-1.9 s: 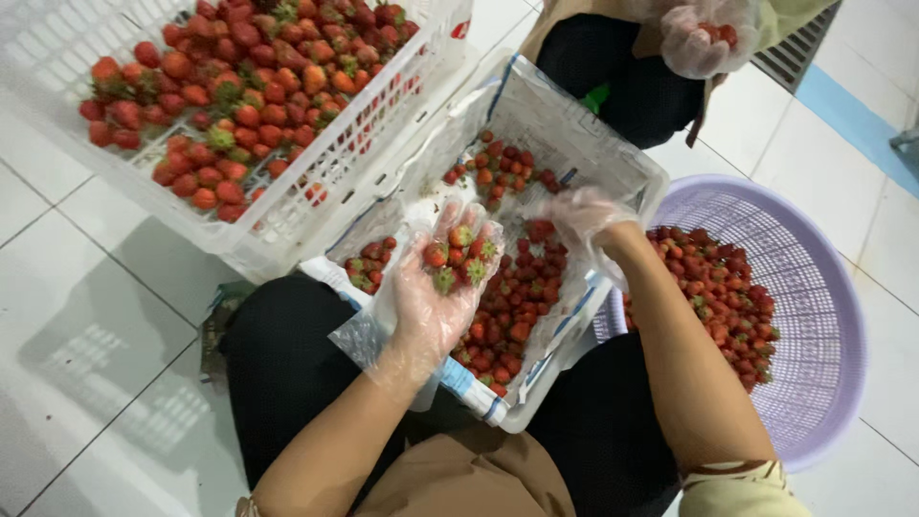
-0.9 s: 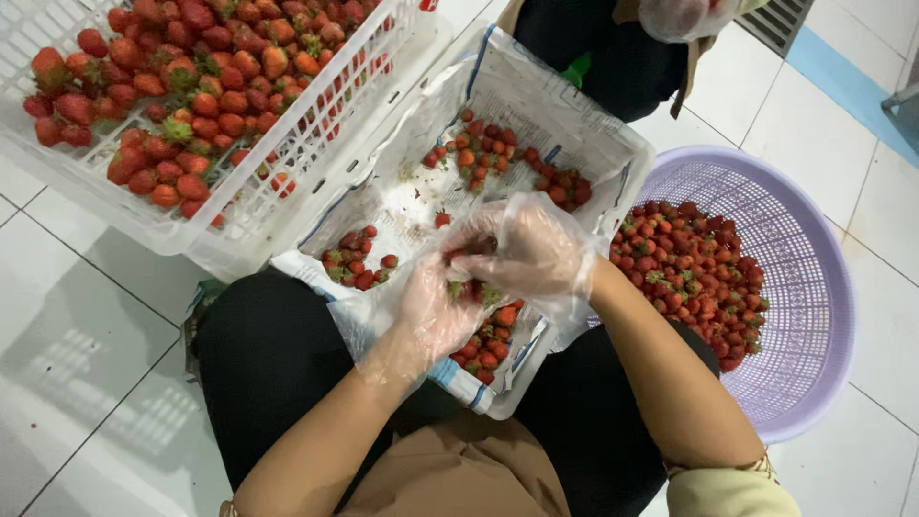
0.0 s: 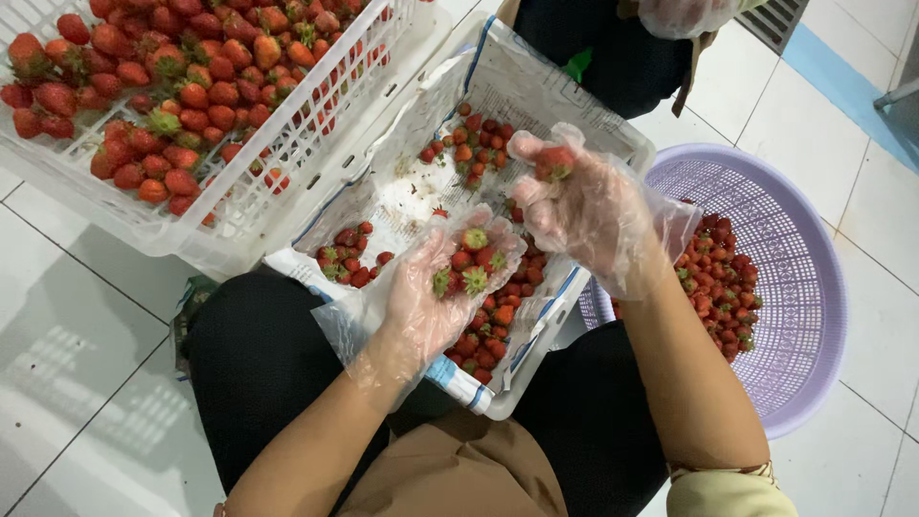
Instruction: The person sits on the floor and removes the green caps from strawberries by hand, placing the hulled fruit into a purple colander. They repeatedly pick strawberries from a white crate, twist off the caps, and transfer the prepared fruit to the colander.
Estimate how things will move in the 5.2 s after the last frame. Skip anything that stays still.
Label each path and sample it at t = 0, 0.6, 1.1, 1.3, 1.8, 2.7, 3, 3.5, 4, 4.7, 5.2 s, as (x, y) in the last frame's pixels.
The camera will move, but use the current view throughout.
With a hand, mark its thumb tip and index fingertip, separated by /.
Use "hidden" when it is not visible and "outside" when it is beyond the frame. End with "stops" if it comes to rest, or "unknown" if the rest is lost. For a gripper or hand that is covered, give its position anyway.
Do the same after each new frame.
handful of leafy strawberries: (468, 267) (461, 257) (460, 256) (469, 274) (465, 277) (457, 270) (455, 263) (441, 266) (440, 261) (435, 265) (431, 259)
orange-red strawberry: (554, 162) (579, 175) (552, 203) hidden hidden hidden hidden hidden hidden hidden hidden
pale-topped strawberry: (475, 240) (465, 230) (460, 225) (475, 232) (516, 207) (533, 191) (544, 198) (562, 210) (549, 214) hidden hidden
bright red strawberry: (491, 260) (482, 250) (482, 250) (494, 263) (501, 238) (475, 244) (472, 237) (532, 173) (525, 192) (514, 220) (475, 245)
left hand: (435, 224)/(484, 215) (430, 221)/(478, 204) (432, 222)/(473, 196) (445, 232)/(479, 213) (449, 231)/(489, 219) (445, 227)/(487, 206) (437, 230)/(474, 207) (422, 226)/(461, 200) (418, 224)/(453, 196) (413, 223)/(449, 191) (413, 224)/(444, 180)
right hand: (574, 134)/(523, 153) (595, 138)/(565, 187) (549, 176)/(526, 161) (505, 230)/(488, 211) (506, 189)/(503, 196) (544, 149)/(508, 177) (496, 227)/(502, 218) (551, 146)/(524, 190) (525, 186)/(522, 186) (487, 246)/(493, 221) (439, 284)/(446, 246)

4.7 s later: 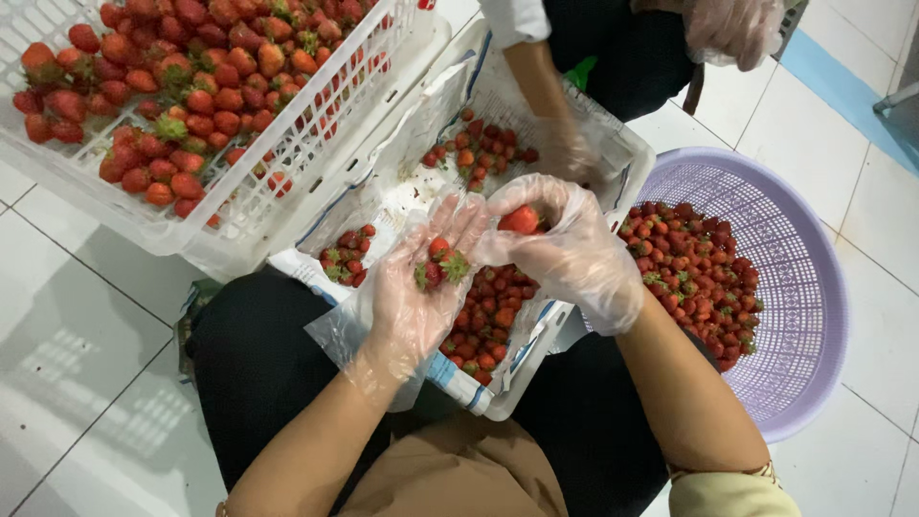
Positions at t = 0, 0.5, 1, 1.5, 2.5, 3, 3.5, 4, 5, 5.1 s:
handful of leafy strawberries: (439, 264) (437, 258) (430, 272) (438, 274) (427, 265) (432, 261) (444, 288) (438, 257) (471, 225) (471, 225)
bright red strawberry: (520, 220) (480, 245) (487, 219) hidden hidden hidden hidden hidden hidden hidden
left hand: (418, 222)/(454, 191) (419, 223)/(451, 180) (427, 230)/(450, 193) (435, 225)/(457, 212) (419, 225)/(455, 190) (415, 216)/(470, 187) (422, 222)/(463, 213) (425, 229)/(442, 225) (444, 224)/(476, 203) (449, 230)/(471, 201)
right hand: (493, 245)/(499, 220) (444, 283)/(451, 245) (515, 200)/(488, 218) (489, 175)/(482, 216) (535, 162)/(511, 167) (657, 243)/(673, 208) (446, 238)/(435, 227) (527, 166)/(516, 157) (509, 189)/(504, 179) (512, 193)/(510, 177)

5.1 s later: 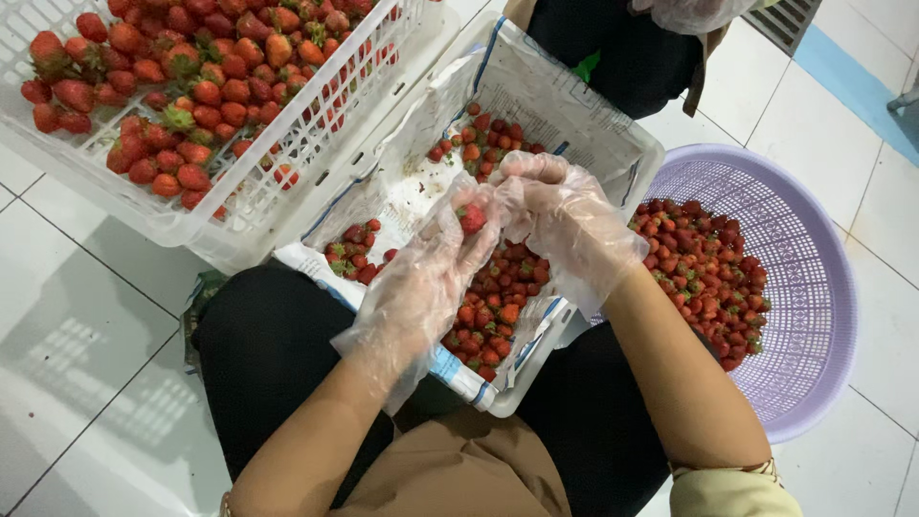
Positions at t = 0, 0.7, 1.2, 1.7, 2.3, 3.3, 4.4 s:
left hand: (449, 223)/(471, 195) (433, 230)/(455, 209) (247, 124)/(282, 94) (344, 165)/(385, 139) (343, 171)/(377, 143) (355, 172)/(385, 144) (429, 215)/(457, 200)
right hand: (512, 186)/(510, 170) (493, 205)/(487, 195) (501, 187)/(489, 175) (659, 183)/(655, 200) (453, 230)/(460, 224) (435, 312)/(461, 296) (426, 267)/(414, 226)

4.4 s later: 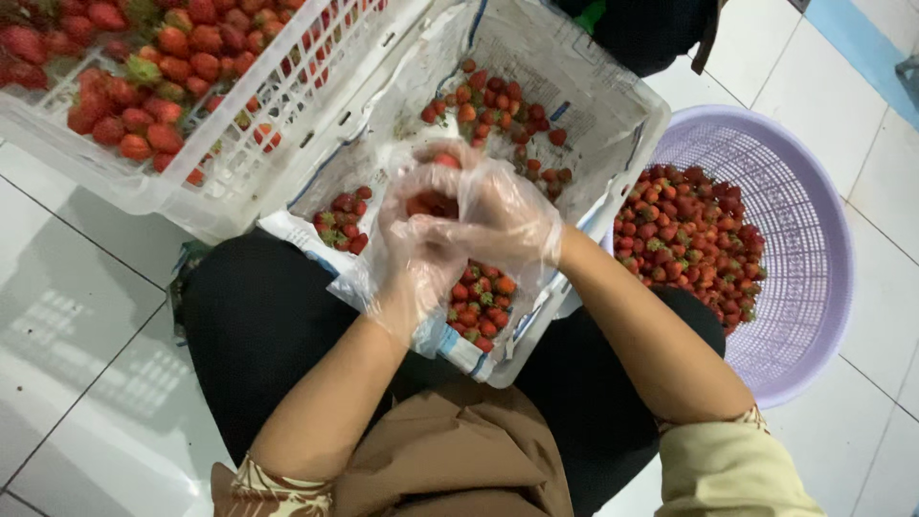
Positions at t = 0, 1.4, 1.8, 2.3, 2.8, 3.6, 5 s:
handful of red strawberries: (434, 198) (420, 212) (418, 214) (419, 212) (419, 213) (421, 216) (439, 226)
large green-capped strawberry: hidden (564, 126) (540, 167) (532, 168) (558, 109) hidden hidden
crimson strawberry: hidden (406, 190) (402, 191) (404, 190) (402, 189) (413, 191) (436, 200)
orange strawberry: hidden (391, 219) (389, 218) (389, 218) (388, 218) (400, 219) (420, 226)
left hand: (415, 182)/(445, 167) (387, 164)/(448, 138) (385, 164)/(445, 136) (386, 166)/(447, 138) (382, 166)/(442, 136) (390, 176)/(423, 180) (415, 178)/(460, 177)
right hand: (412, 238)/(398, 193) (600, 111)/(542, 106) (547, 207)/(567, 121) (530, 206)/(553, 142) (584, 98)/(581, 94) (440, 211)/(430, 183) (445, 222)/(450, 193)

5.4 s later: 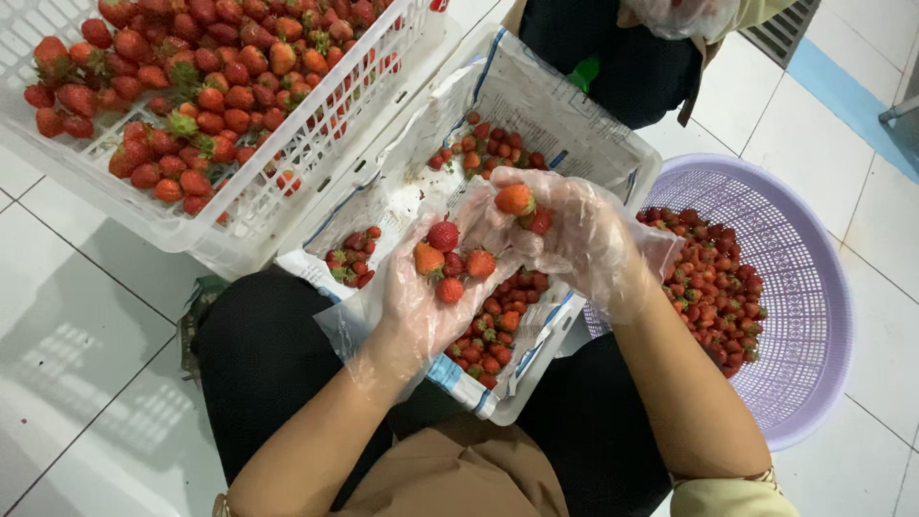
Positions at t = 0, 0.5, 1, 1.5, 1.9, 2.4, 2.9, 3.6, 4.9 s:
handful of red strawberries: (449, 261) (443, 253) (438, 254) (437, 252) (438, 254) (439, 253) (438, 252) (427, 256) (410, 248)
orange-red strawberry: (514, 200) (520, 200) (526, 201) (545, 183) (548, 188) (562, 188) (563, 184) (565, 209) (506, 117)
red strawberry with green cap: (480, 263) (474, 256) (467, 252) (466, 251) (467, 253) (467, 255) (468, 252) (557, 185) (467, 75)
crimson strawberry: (442, 236) (433, 228) (427, 229) (426, 227) (429, 229) (430, 229) (428, 226) (422, 229) (402, 225)
orange strawberry: (428, 258) (420, 253) (415, 254) (414, 251) (415, 253) (417, 253) (414, 251) (409, 255) (396, 248)
left hand: (430, 215)/(485, 195) (417, 209)/(473, 186) (412, 212)/(461, 191) (414, 209)/(466, 185) (415, 209)/(467, 183) (417, 210)/(468, 187) (412, 204)/(470, 179) (406, 202)/(464, 177) (383, 208)/(431, 174)
right hand: (539, 179)/(498, 181) (491, 221)/(507, 215) (542, 202)/(510, 164) (570, 144)/(526, 162) (570, 171)/(531, 158) (528, 193)/(526, 170) (571, 148)/(546, 173) (571, 162)/(547, 203) (528, 67)/(466, 96)

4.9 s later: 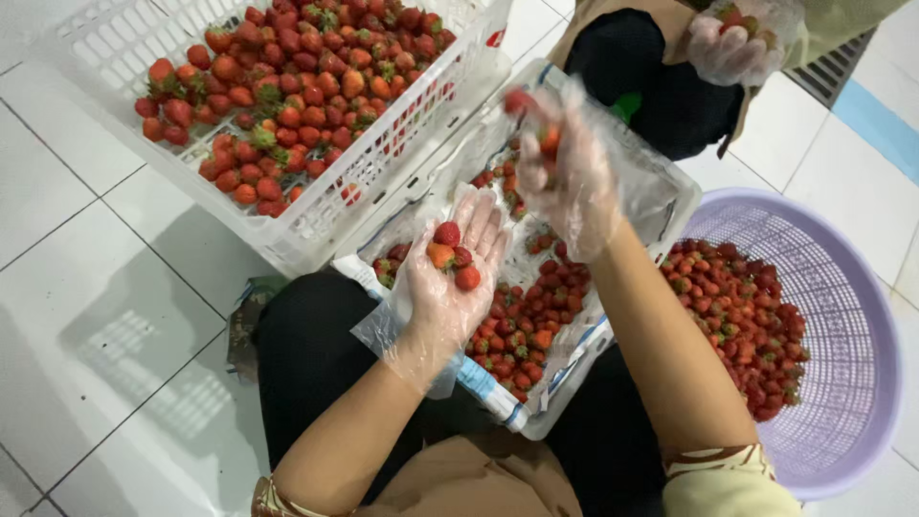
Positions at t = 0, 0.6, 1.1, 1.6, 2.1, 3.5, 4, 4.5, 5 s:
handful of red strawberries: (452, 256) (488, 273) (483, 278) (481, 276) (481, 275) (490, 285) (492, 289) (485, 283) (479, 280)
crimson strawberry: (447, 234) (493, 242) (611, 188) (612, 192) (602, 202) hidden hidden hidden hidden
orange strawberry: (439, 256) (476, 265) (471, 263) (469, 262) (468, 260) (576, 199) (520, 259) (503, 255) (557, 189)
left hand: (431, 217)/(476, 189) (473, 228)/(511, 227) (475, 223)/(530, 212) (475, 222)/(527, 208) (470, 220)/(524, 205) (479, 220)/(530, 209) (505, 243)/(518, 224) (493, 230)/(522, 221) (472, 228)/(514, 213)
right hand: (574, 97)/(514, 120) (509, 256)/(499, 229) (626, 169)/(587, 212) (628, 160)/(591, 201) (611, 168)/(578, 185) (602, 161)/(578, 215) (542, 214)/(533, 213) (540, 249)/(518, 222) (560, 187)/(539, 198)

